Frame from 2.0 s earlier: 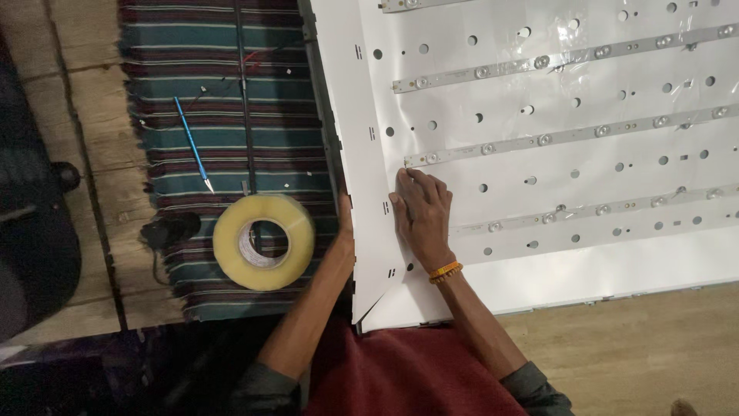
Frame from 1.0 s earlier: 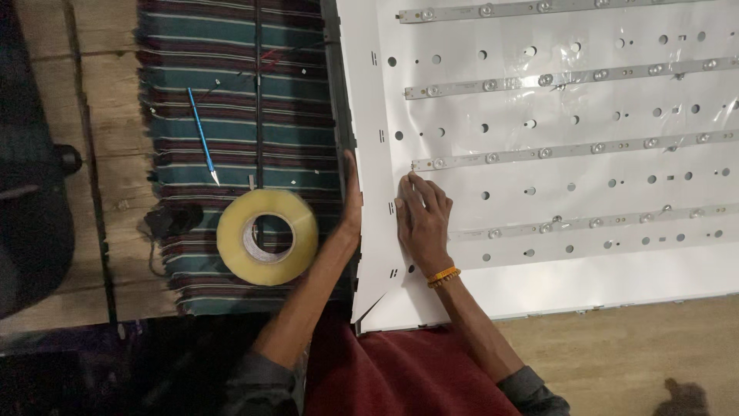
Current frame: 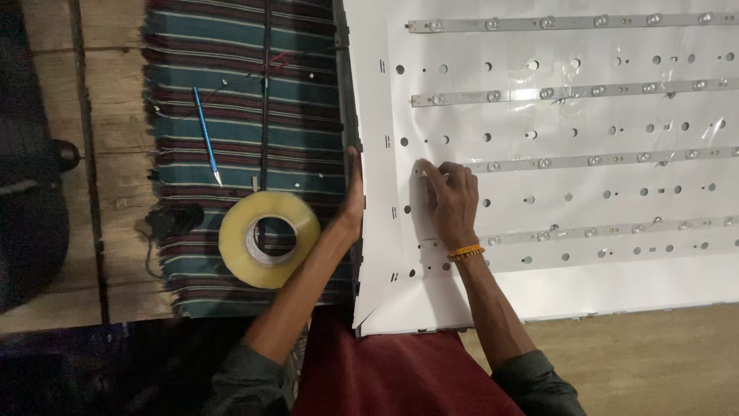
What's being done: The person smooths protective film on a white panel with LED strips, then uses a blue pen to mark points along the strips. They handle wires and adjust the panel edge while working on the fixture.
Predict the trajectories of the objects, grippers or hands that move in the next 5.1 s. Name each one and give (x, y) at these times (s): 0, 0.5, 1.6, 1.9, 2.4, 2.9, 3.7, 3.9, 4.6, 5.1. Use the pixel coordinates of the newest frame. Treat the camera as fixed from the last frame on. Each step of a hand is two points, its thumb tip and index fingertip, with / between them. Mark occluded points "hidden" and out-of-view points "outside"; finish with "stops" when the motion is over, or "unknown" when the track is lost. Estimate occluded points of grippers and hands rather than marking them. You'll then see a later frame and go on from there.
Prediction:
white reflector sheet with folding flap: (379, 173) (381, 172) (382, 178) (377, 176) (376, 174) (382, 179) (431, 171) (442, 170) (405, 165) (455, 162)
thin red and black wires with connector: hidden hidden hidden hidden hidden hidden (392, 148) (397, 148) (394, 139) (392, 132)
left hand: (350, 153)/(384, 152) (350, 157)/(389, 149) (394, 230)/(367, 197) (378, 227)/(360, 196) (377, 226)/(362, 195) (372, 227)/(366, 203) (424, 225)/(424, 211) (422, 190)/(416, 169) (375, 154)/(394, 154) (409, 176)/(410, 162)
right hand: (427, 179)/(423, 164) (428, 176)/(423, 163) (429, 180)/(427, 167) (418, 172)/(420, 168) (418, 153)/(422, 148) (407, 207)/(402, 196) (444, 175)/(447, 173) (457, 177)/(459, 175) (393, 193)/(397, 169) (470, 163)/(471, 157)

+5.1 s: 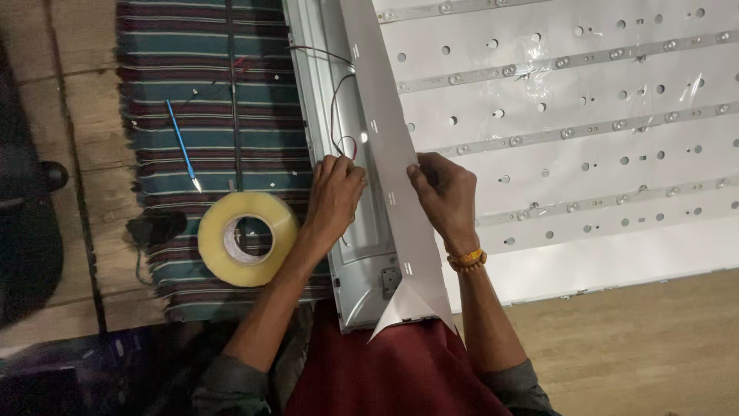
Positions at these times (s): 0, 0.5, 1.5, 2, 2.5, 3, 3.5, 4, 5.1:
white reflector sheet with folding flap: (400, 168) (400, 170) (393, 169) (383, 165) (385, 168) (395, 166) (360, 174) (350, 165) (348, 171)
left hand: (364, 185)/(363, 172) (369, 186)/(366, 164) (361, 175)/(355, 172) (379, 184)/(380, 183) (364, 193)/(377, 174) (354, 182)/(354, 170) (354, 179)/(354, 175) (343, 179)/(347, 177) (328, 175)/(332, 172)
right hand: (413, 167)/(415, 161) (415, 170)/(416, 164) (411, 174)/(417, 156) (388, 184)/(387, 172) (390, 180)/(391, 173) (408, 173)/(411, 158) (366, 198)/(361, 188) (341, 217)/(338, 196) (343, 218)/(338, 206)

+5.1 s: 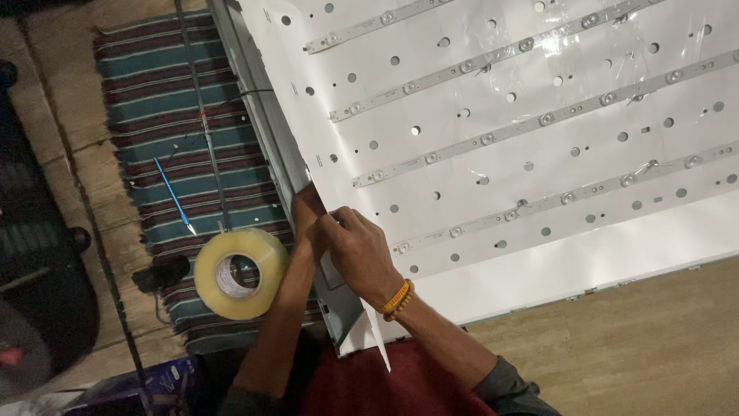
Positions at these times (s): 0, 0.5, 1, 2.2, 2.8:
left hand: (332, 188)/(336, 184) (331, 188)/(336, 181) (324, 181)/(337, 174) (310, 179)/(335, 171) (324, 180)/(344, 175)
right hand: (334, 233)/(324, 224) (330, 234)/(317, 225) (325, 239)/(315, 227) (370, 182)/(362, 175) (376, 183)/(364, 174)

